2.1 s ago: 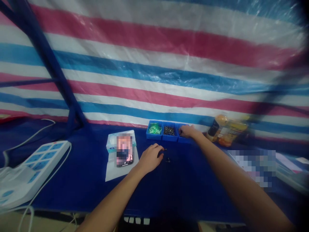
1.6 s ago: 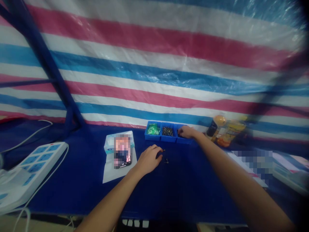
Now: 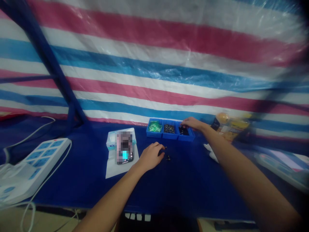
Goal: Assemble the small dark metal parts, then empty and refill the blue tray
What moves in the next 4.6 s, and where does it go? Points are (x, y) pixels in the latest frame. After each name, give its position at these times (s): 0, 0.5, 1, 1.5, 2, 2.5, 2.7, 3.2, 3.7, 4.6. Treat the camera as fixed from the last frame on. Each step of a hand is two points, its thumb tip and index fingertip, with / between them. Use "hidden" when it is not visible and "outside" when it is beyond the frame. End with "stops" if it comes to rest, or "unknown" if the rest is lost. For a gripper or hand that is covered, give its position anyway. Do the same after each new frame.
right hand: (180, 124)/(182, 127) (184, 130)/(182, 128) (184, 132)/(183, 132) (183, 132)/(182, 133) (184, 132)/(183, 132) (185, 133)/(183, 134) (185, 132)/(183, 132) (180, 125)/(181, 128) (181, 120)/(180, 120) (181, 124)/(180, 124)

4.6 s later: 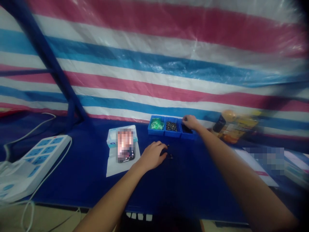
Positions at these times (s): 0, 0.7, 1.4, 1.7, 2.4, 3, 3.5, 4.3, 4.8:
blue tray of black parts: (187, 130) (187, 130) (187, 130) (188, 129) (192, 129) (192, 139) stops
right hand: (184, 121)/(183, 121) (183, 125)/(181, 125) (181, 120)/(181, 119) (180, 118)/(182, 118) (198, 127)/(200, 126) (198, 135)/(201, 132) (191, 142)/(186, 144) (191, 142)/(187, 145) (191, 136)/(189, 136)

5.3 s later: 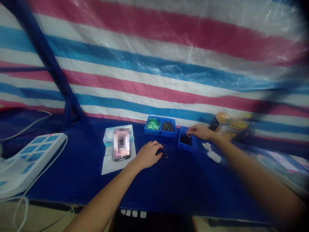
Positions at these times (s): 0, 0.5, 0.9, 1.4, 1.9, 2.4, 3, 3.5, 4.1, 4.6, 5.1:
right hand: (186, 133)/(189, 136) (180, 124)/(179, 120) (184, 144)/(181, 144) (185, 144)/(181, 144) (186, 145)/(182, 145) (184, 139)/(184, 140) (184, 142)/(183, 143) (185, 145)/(180, 144) (186, 144)/(182, 145) (186, 141)/(184, 143) (178, 119)/(178, 119)

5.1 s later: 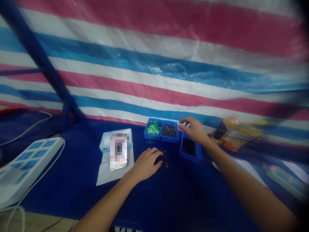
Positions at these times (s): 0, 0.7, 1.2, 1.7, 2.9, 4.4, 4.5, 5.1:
blue tray of black parts: (190, 148) (189, 146) (191, 141) (190, 137) (190, 137) (185, 136) stops
left hand: (162, 160)/(164, 156) (161, 157)/(165, 151) (162, 160)/(166, 155) (162, 159)/(165, 155) (167, 165)/(166, 150) (169, 153)/(160, 136) (169, 153)/(161, 136) (155, 145)/(160, 140)
right hand: (181, 125)/(180, 124) (198, 161)/(191, 155) (196, 153)/(193, 150) (189, 143)/(190, 147) (185, 144)/(190, 136) (174, 140)/(175, 133) (174, 141)/(176, 133) (166, 166)/(165, 153)

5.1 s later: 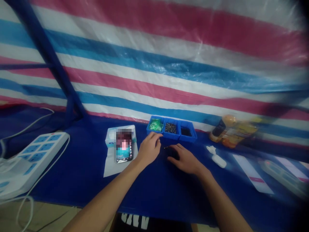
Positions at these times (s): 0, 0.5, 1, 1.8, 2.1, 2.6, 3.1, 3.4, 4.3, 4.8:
small dark metal part: (169, 158) (169, 158) (169, 158) (169, 158) (169, 158) hidden hidden hidden (167, 147) (167, 146)
tiny dark metal pin: (165, 148) (171, 155) (171, 148) (183, 144) (178, 141) (176, 143) (173, 145) (172, 146) stops
left hand: (159, 139)/(164, 134) (171, 167)/(173, 146) (170, 150)/(171, 149) (170, 148)/(171, 146) (168, 151)/(170, 146) (165, 151)/(169, 148) (166, 151)/(169, 149) (165, 150)/(166, 152) (171, 149)/(171, 147) (169, 148)/(171, 148)
right hand: (169, 158)/(168, 147) (174, 155)/(171, 156) (173, 149)/(172, 146) (184, 138)/(183, 140) (179, 142)/(179, 140) (168, 156)/(169, 153) (171, 152)/(171, 152) (172, 146)/(173, 148) (172, 143)/(171, 145) (171, 142)/(171, 146)

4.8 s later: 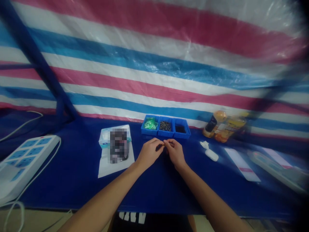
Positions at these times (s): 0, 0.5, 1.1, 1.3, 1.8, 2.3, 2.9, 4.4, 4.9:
left hand: (163, 146)/(165, 146) (162, 146)/(165, 146) (161, 149)/(163, 150) (162, 150)/(162, 152) (161, 149)/(161, 150) (160, 151)/(160, 152) (159, 149)/(160, 150) (160, 146)/(162, 146) (161, 146)/(163, 145)
right hand: (165, 140)/(165, 144) (167, 140)/(167, 142) (167, 140)/(169, 147) (165, 142)/(167, 149) (165, 143)/(166, 149) (163, 150)/(163, 152) (166, 143)/(170, 152) (162, 145)/(161, 146) (163, 144)/(161, 144)

